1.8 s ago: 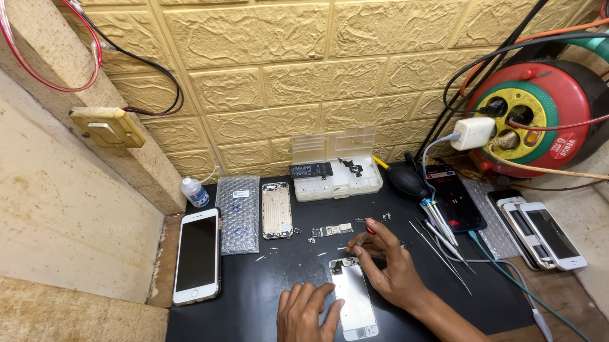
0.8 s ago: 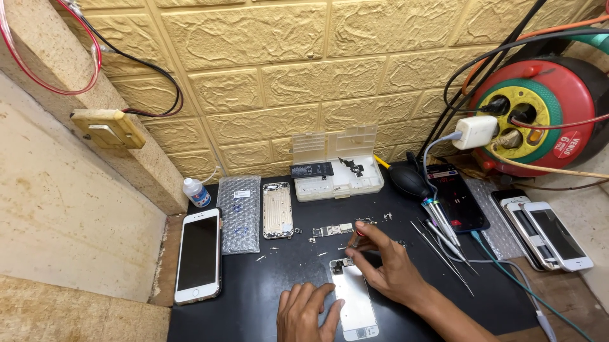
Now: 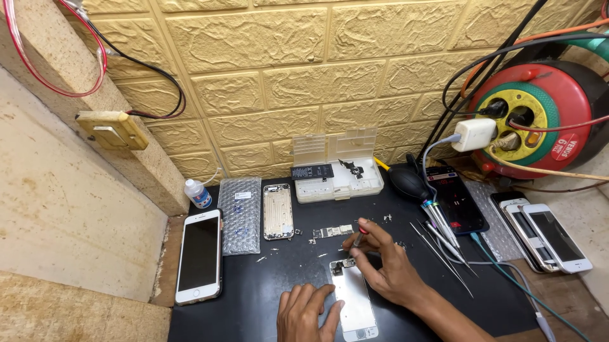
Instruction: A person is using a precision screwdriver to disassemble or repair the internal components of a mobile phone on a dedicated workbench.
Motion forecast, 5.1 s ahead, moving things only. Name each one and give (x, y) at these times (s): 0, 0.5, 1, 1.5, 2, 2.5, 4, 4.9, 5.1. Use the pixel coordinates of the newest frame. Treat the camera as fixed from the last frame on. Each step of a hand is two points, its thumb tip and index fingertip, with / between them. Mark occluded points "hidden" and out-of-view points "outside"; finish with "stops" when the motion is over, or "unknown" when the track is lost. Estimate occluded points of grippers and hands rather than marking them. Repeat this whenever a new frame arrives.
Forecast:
red-capped precision screwdriver: (358, 240) (356, 241) (360, 240) (374, 232) (370, 236) (366, 240) (374, 232) (371, 235) (369, 237)
left hand: (342, 301)/(334, 289) (342, 301)/(334, 290) (343, 302)/(334, 288) (344, 277)/(340, 262) (341, 278)/(337, 266) (342, 278)/(338, 266) stops
right hand: (354, 255)/(360, 220) (346, 260)/(358, 221) (353, 256)/(362, 221) (361, 250)/(382, 209) (358, 253)/(375, 215) (357, 257)/(368, 222) (361, 250)/(381, 210) (360, 253)/(376, 214) (357, 255)/(373, 219)

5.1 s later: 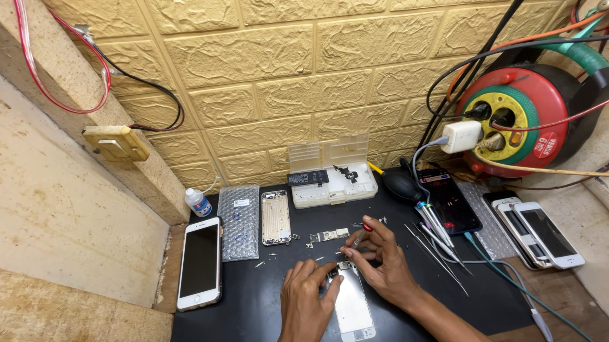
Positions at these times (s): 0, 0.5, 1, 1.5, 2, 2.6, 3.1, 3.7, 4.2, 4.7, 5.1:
red-capped precision screwdriver: (361, 237) (359, 238) (363, 233) (366, 227) (356, 241) (343, 256) (339, 256) (339, 257) (333, 260) (341, 237) (355, 224)
left hand: (340, 278)/(336, 265) (340, 278)/(335, 265) (341, 278)/(334, 265) (341, 277)/(335, 265) (339, 280)/(333, 269) (339, 293)/(327, 298) stops
right hand: (350, 255)/(363, 219) (348, 256)/(362, 219) (352, 249)/(369, 211) (353, 245)/(373, 205) (348, 253)/(346, 253) (342, 264)/(344, 262) (341, 264)/(342, 257) (344, 265)/(350, 265) (346, 266)/(350, 261) (344, 244)/(341, 245) (354, 233)/(346, 231)

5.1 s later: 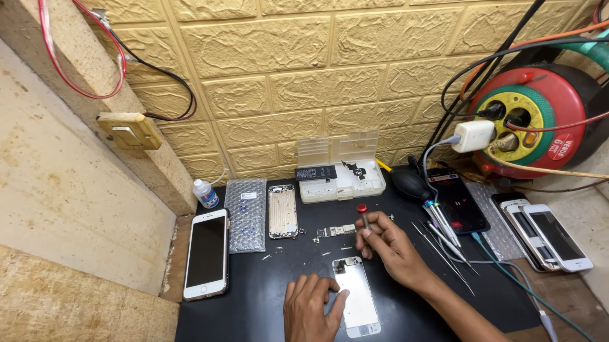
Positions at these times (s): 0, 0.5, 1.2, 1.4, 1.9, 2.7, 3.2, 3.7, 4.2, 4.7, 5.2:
red-capped precision screwdriver: (365, 222) (360, 251) (357, 265) (356, 266) (354, 262) (373, 241) (373, 241) (371, 242) (376, 237) (361, 253) (358, 256)
left hand: (347, 290)/(337, 293) (347, 290)/(336, 293) (346, 291)/(336, 293) (347, 291)/(337, 291) (335, 282)/(333, 274) (304, 272)/(304, 271) (301, 260)/(303, 255) (302, 264)/(306, 254) (322, 282)/(322, 268) (344, 299)/(341, 286) (346, 300)/(341, 285)
right hand: (365, 231)/(357, 229) (357, 263)/(361, 263) (359, 269)/(357, 266) (360, 272)/(357, 264) (336, 276)/(339, 283) (355, 246)/(344, 246) (357, 245)/(347, 246) (354, 245)/(347, 249) (364, 249)/(361, 253) (353, 266)/(354, 265) (353, 265)/(349, 258)

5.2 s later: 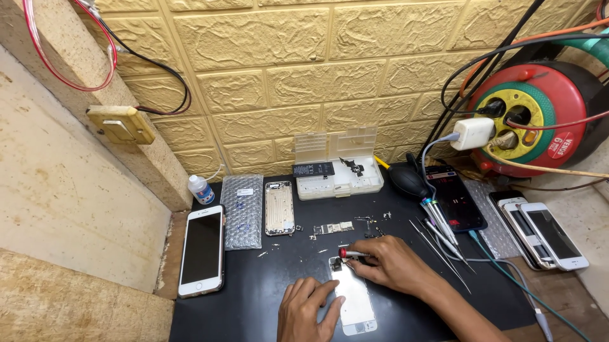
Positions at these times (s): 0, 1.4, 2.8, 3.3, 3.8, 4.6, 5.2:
red-capped precision screwdriver: (355, 254) (354, 260) (359, 249) (358, 248) (369, 240) (386, 234) (360, 250)
left hand: (343, 298)/(337, 282) (349, 281)/(352, 268) (346, 279)/(342, 261) (345, 277)/(340, 262) (350, 281)/(341, 255) (347, 264)/(347, 257) (347, 270)/(338, 254)
right hand: (350, 262)/(346, 255) (357, 266)/(351, 257) (355, 264)/(353, 258) (358, 264)/(353, 259) (366, 255)/(361, 252) (383, 239)/(381, 242) (356, 263)/(354, 258)

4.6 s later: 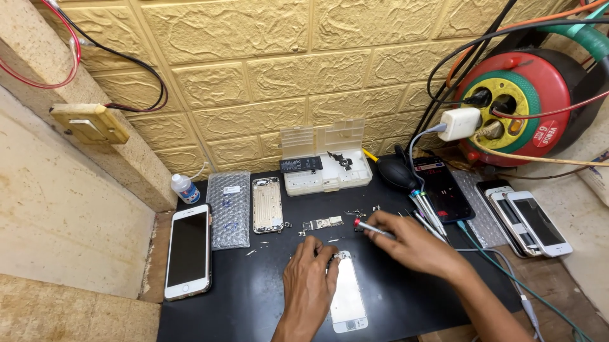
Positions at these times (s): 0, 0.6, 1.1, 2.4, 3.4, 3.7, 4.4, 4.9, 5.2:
red-capped precision screwdriver: (373, 229) (347, 245) (354, 249) (354, 264) (348, 262) (350, 265) (349, 259) (355, 262) (347, 274)
white phone screen assembly with metal backplate: (346, 292) (344, 293) (343, 294) (331, 281) (331, 281) (330, 281) stops
left hand: (335, 260)/(335, 253) (335, 266)/(326, 251) (343, 266)/(329, 256) (329, 270)/(332, 255) (330, 268)/(333, 250) (327, 271)/(334, 247) (326, 266)/(331, 246) (325, 261)/(332, 246) (326, 260)/(333, 247)
right hand: (369, 234)/(368, 237) (343, 260)/(342, 254) (346, 263)/(343, 254) (336, 270)/(339, 261) (345, 268)/(337, 256) (335, 266)/(330, 257) (343, 260)/(331, 254) (340, 261)/(339, 255) (335, 266)/(338, 254)

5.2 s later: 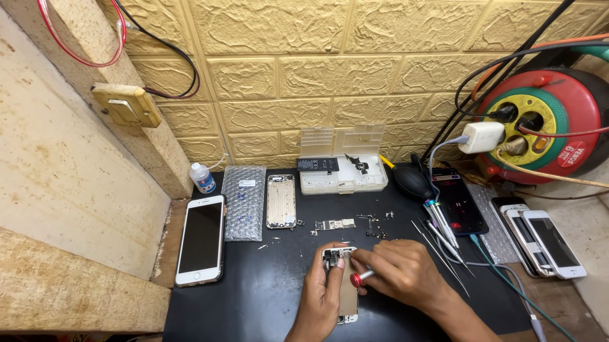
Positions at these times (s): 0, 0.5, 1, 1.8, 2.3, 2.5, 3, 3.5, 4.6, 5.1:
red-capped precision screwdriver: (364, 276) (360, 282) (362, 266) (363, 264) (358, 267) (359, 268) (366, 261) (363, 264) (362, 264) (363, 277)
left hand: (342, 260)/(349, 248) (343, 261)/(350, 250) (344, 259)/(351, 253) (344, 259)/(352, 252) (341, 262)/(353, 256) stops

